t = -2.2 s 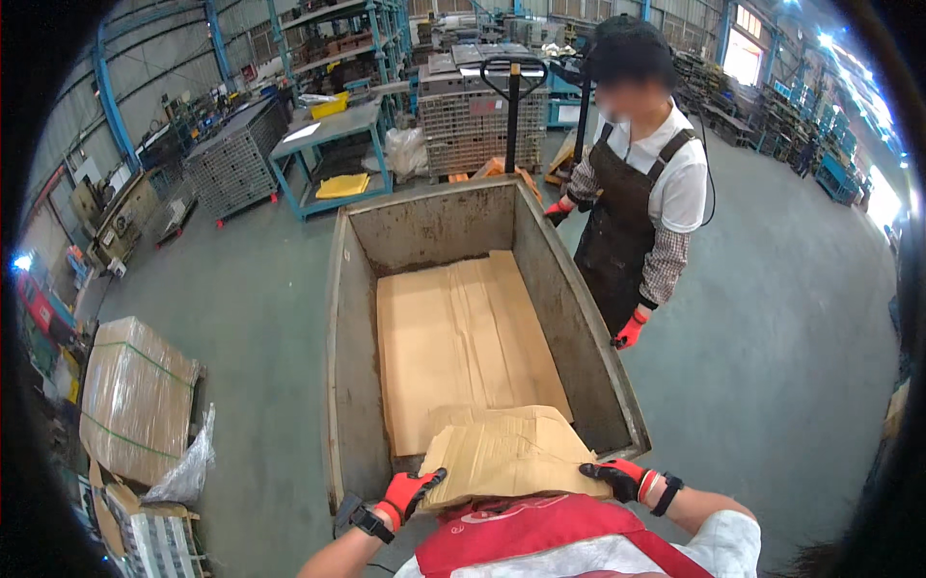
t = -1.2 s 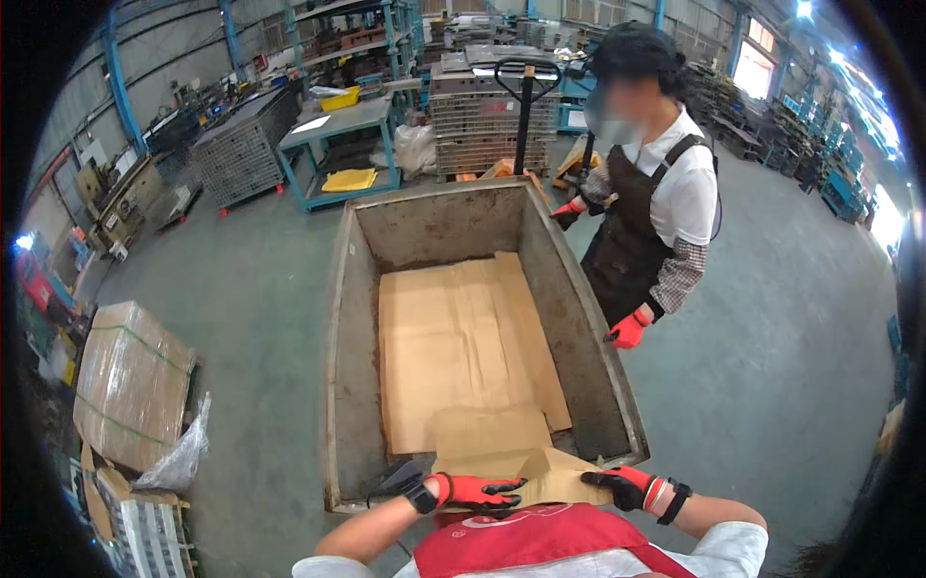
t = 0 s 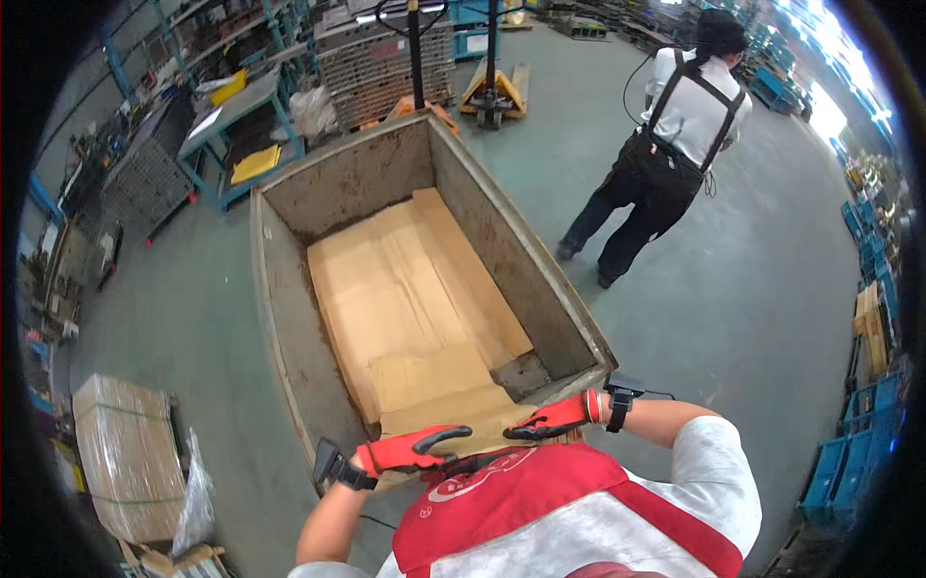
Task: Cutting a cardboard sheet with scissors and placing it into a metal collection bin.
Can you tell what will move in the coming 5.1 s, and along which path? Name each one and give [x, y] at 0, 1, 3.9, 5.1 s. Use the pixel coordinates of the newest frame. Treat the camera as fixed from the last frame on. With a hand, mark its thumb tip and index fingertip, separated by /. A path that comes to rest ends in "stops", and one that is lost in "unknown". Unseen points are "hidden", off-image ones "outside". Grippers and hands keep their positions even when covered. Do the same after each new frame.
small cardboard piece: [443, 405] [454, 369] [210, 547] outside
large cardboard sheet: [409, 295] [409, 295] [423, 330] [309, 446]
left hand: [448, 468]/[465, 435] [412, 394]/[408, 363] unknown
right hand: [527, 436]/[511, 433] [522, 400]/[511, 372] [532, 361]/[532, 366] outside

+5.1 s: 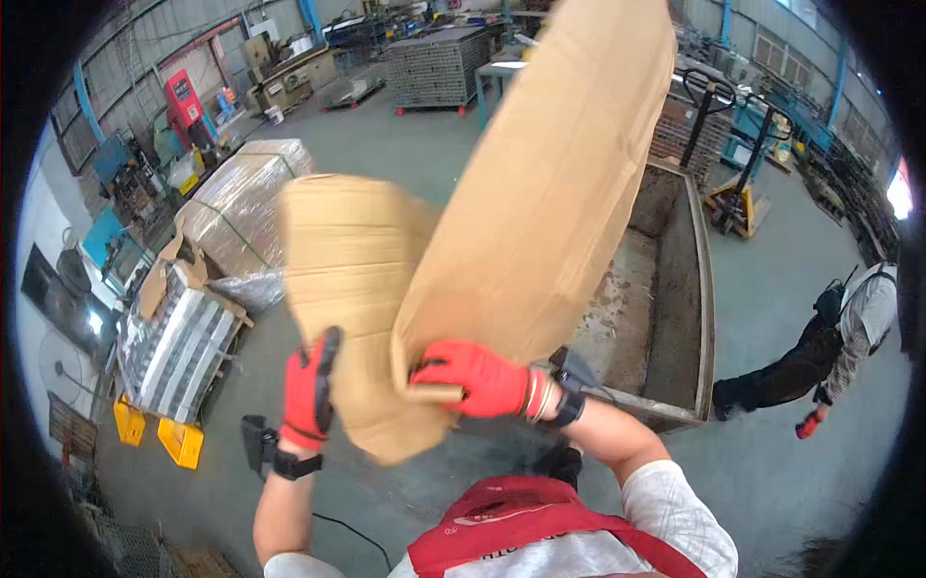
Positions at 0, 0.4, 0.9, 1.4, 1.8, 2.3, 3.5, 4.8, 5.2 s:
small cardboard piece: [354, 301] [410, 359] [512, 521] [626, 563] [679, 573] outside hidden hidden hidden
large cardboard sheet: [550, 195] [573, 220] [764, 494] [725, 570] outside hidden hidden hidden hidden
left hand: [330, 340]/[337, 334] [401, 467]/[417, 429] outside outside outside outside unknown
right hand: [444, 403]/[421, 380] [437, 514]/[417, 500] outside/[652, 556] outside unknown

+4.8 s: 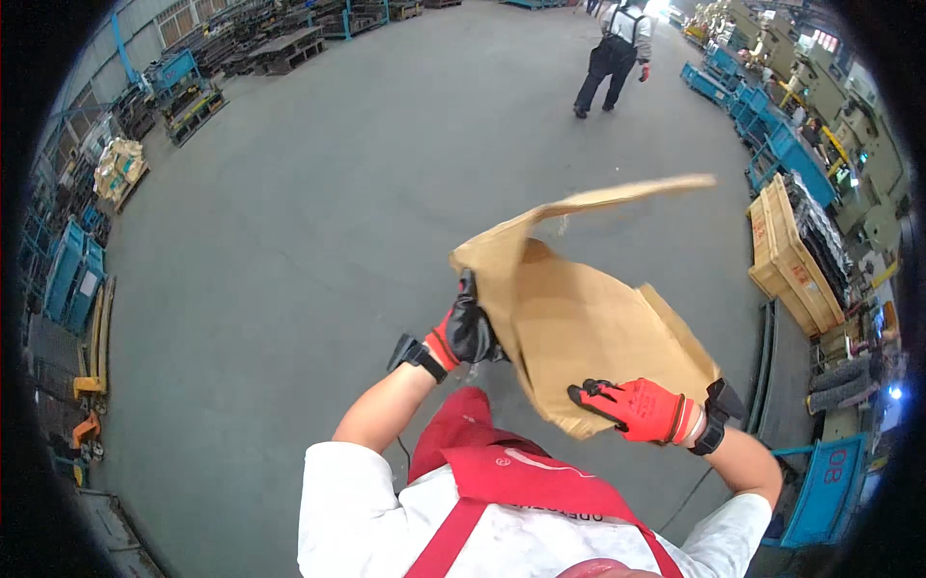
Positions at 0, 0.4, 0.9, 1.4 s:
small cardboard piece: hidden hidden [636, 193] [601, 120]
large cardboard sheet: [564, 303] [576, 227] [540, 131] [515, 86]
left hand: [471, 278]/[519, 286] [501, 246]/[524, 256] [482, 157]/[495, 158] [470, 99]/[477, 99]
right hand: [617, 423]/[582, 386] [610, 324]/[579, 310] [591, 202]/[563, 164] [617, 139]/[600, 140]

